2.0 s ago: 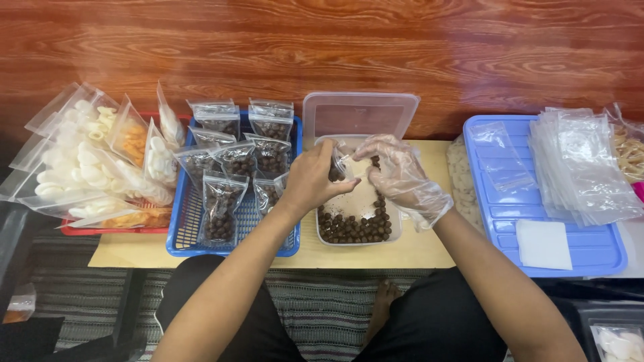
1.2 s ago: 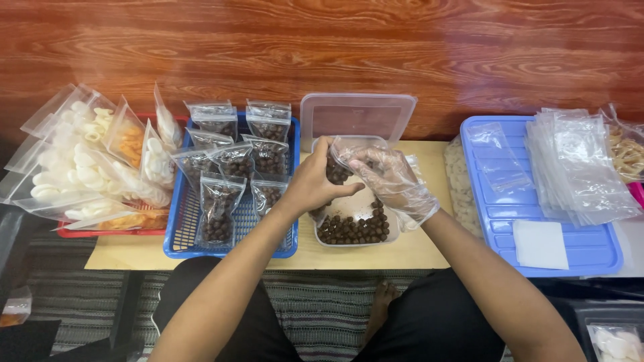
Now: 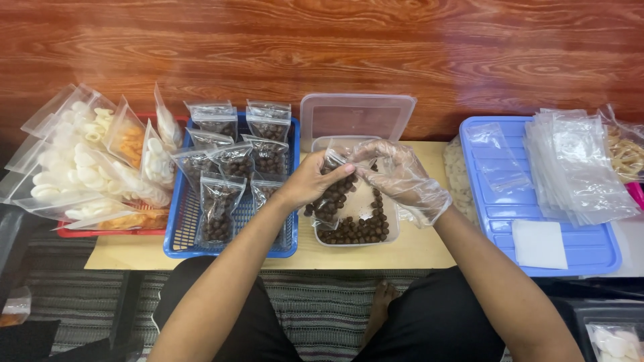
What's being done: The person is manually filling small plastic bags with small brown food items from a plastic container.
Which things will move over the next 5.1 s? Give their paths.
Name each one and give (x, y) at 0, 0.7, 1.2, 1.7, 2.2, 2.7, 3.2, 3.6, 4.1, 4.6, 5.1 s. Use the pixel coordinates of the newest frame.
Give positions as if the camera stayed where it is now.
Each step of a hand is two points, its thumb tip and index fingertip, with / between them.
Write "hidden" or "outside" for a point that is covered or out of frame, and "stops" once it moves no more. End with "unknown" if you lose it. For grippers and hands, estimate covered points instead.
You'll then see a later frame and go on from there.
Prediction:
clear zip bag of brown balls: (332, 191) (332, 190) (332, 188) (332, 187) (332, 187) (329, 184) stops
left hand: (359, 166)/(357, 165) (354, 164)/(348, 154) (349, 162)/(345, 154) (358, 161)/(353, 155) (356, 160)/(352, 155) (363, 174)/(356, 160) (357, 164)/(350, 155) stops
right hand: (354, 172)/(351, 154) (352, 174)/(349, 151) (353, 171)/(349, 142) (350, 176)/(347, 147) (354, 171)/(350, 146) (362, 173)/(353, 154) (358, 172)/(352, 145) (356, 159)/(363, 130) (352, 165)/(359, 145) stops

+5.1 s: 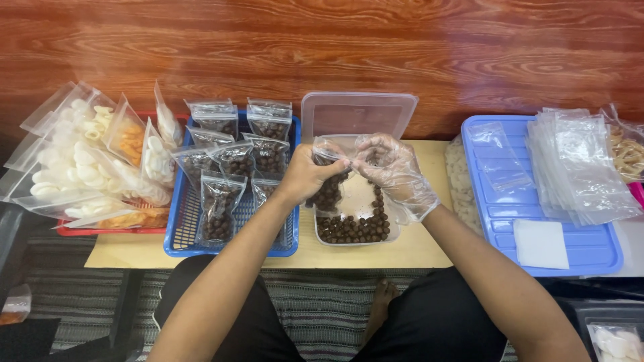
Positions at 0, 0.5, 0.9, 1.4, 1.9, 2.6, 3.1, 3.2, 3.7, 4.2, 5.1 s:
clear zip bag of brown balls: (329, 182) (335, 178) (334, 181) (333, 184) (337, 187) (338, 186) (340, 185) (340, 185) (345, 183) (347, 184) (313, 173)
left hand: (353, 165)/(347, 156) (351, 153)/(349, 148) (346, 152)/(346, 150) (348, 158)/(346, 155) (346, 155)/(346, 154) (342, 154)/(345, 155) (343, 153)/(343, 153) (344, 153)/(345, 153) (347, 154)/(340, 154) (345, 154)/(341, 154) (297, 135)/(299, 141)
right hand: (350, 166)/(357, 145) (357, 157)/(363, 137) (355, 158)/(362, 142) (352, 158)/(355, 144) (355, 156)/(361, 139) (350, 158)/(358, 140) (351, 160)/(358, 143) (350, 159)/(356, 142) (351, 156)/(354, 143) (352, 159)/(355, 147) (343, 144)/(342, 139)

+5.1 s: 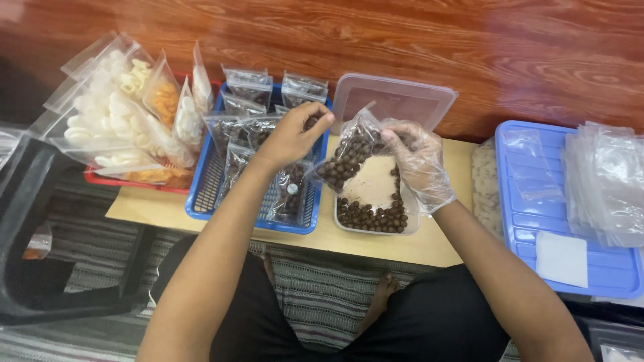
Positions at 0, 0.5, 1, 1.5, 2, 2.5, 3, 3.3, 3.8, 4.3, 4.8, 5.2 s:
clear zip bag of brown balls: (349, 153) (282, 172) (279, 173) (251, 182) (257, 183) (273, 191) (278, 178) (280, 180) (311, 191) stops
clear zip bag of brown balls: (289, 193) (275, 199) (267, 194) (256, 183) (236, 164) (244, 183) stops
small clear zip bag, mostly empty: hidden (402, 193) (402, 193) (402, 193) (402, 193) (402, 193) (402, 193) (402, 193) (402, 193) (402, 193) (400, 175) (400, 179)
left hand: (333, 114)/(333, 121) (283, 152)/(285, 146) (276, 148)/(281, 148) (279, 138)/(281, 139) (273, 135)/(277, 132) (298, 180)/(293, 186) (298, 212)/(287, 207) (299, 215)/(287, 205) (341, 208)/(322, 202) (385, 204)/(386, 194) (381, 192)/(381, 184) (389, 188)/(384, 188)
right hand: (380, 129)/(380, 123) (333, 142)/(335, 139) (332, 145)/(331, 144) (307, 156)/(307, 153) (301, 162)/(298, 158) (309, 160)/(301, 154) (306, 159)/(306, 144) (308, 164)/(304, 149) (342, 143)/(339, 125) (400, 151)/(399, 145) (387, 163)/(395, 159) (389, 152)/(396, 151)

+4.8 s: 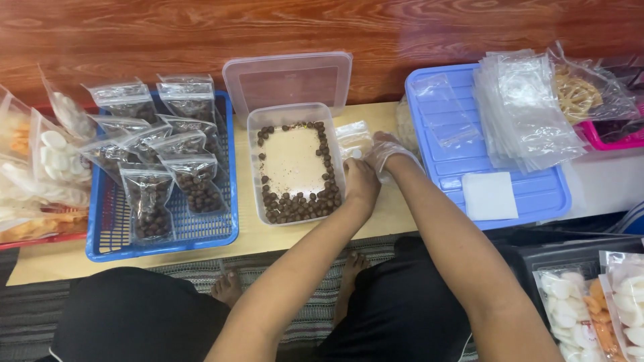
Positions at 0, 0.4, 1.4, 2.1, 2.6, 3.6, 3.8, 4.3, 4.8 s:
small clear zip bag, mostly empty: (360, 151) (359, 154) (398, 196) (411, 182) (380, 176) hidden hidden (354, 106) (340, 110)
left hand: (361, 184)/(361, 177) (368, 180)/(364, 180) (374, 133)/(370, 121) (368, 160)/(369, 148) (379, 181)/(368, 120) (378, 169)/(376, 126) (375, 171)/(375, 114) (349, 169)/(363, 111) (334, 154)/(350, 110)
right hand: (365, 155)/(374, 151) (366, 144)/(374, 143) (376, 123)/(380, 111) (379, 133)/(381, 139) (365, 141)/(366, 143) (353, 161)/(350, 156) (355, 159)/(349, 157) (367, 151)/(358, 130) (369, 149)/(361, 121)

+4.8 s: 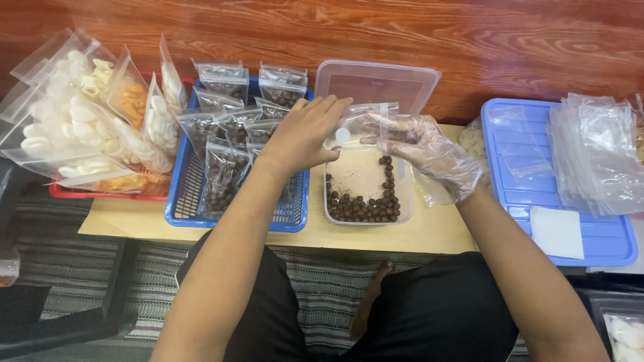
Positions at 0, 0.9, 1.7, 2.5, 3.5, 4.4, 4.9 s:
small clear zip bag, mostly empty: (360, 124) (337, 141) (339, 177) (344, 175) (342, 156) (353, 160) (354, 158)
left hand: (335, 151)/(351, 103) (339, 167)/(337, 126) (337, 201)/(331, 170) (347, 193)/(328, 177) (346, 178)/(342, 141) (354, 179)/(355, 141) (354, 178)/(356, 138)
right hand: (373, 146)/(363, 115) (381, 154)/(381, 156) (377, 177)/(381, 176) (331, 209)/(335, 179) (343, 216)/(340, 201) (377, 147)/(371, 141) (378, 146)/(368, 139)

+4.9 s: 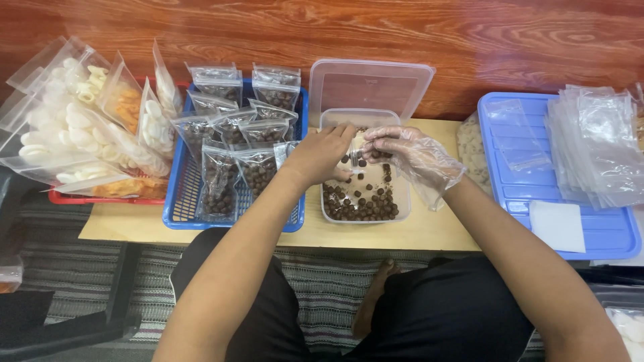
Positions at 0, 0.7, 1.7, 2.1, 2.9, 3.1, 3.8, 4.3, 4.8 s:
small clear zip bag, mostly empty: (349, 157) (351, 155) (319, 131) (319, 134) (315, 141) (317, 143) (328, 171) stops
left hand: (350, 177)/(350, 137) (352, 175)/(352, 134) (325, 157)/(316, 114) (324, 160)/(318, 117) (320, 163)/(318, 122) (321, 166)/(319, 126) (337, 194)/(324, 163) (333, 197)/(321, 168) (339, 191)/(322, 166)
right hand: (372, 144)/(362, 138) (367, 153)/(361, 137) (338, 167)/(342, 160) (336, 180)/(336, 170) (323, 208)/(319, 199) (325, 219)/(322, 207) (332, 220)/(324, 193) (328, 218)/(325, 192) (327, 213)/(322, 183)

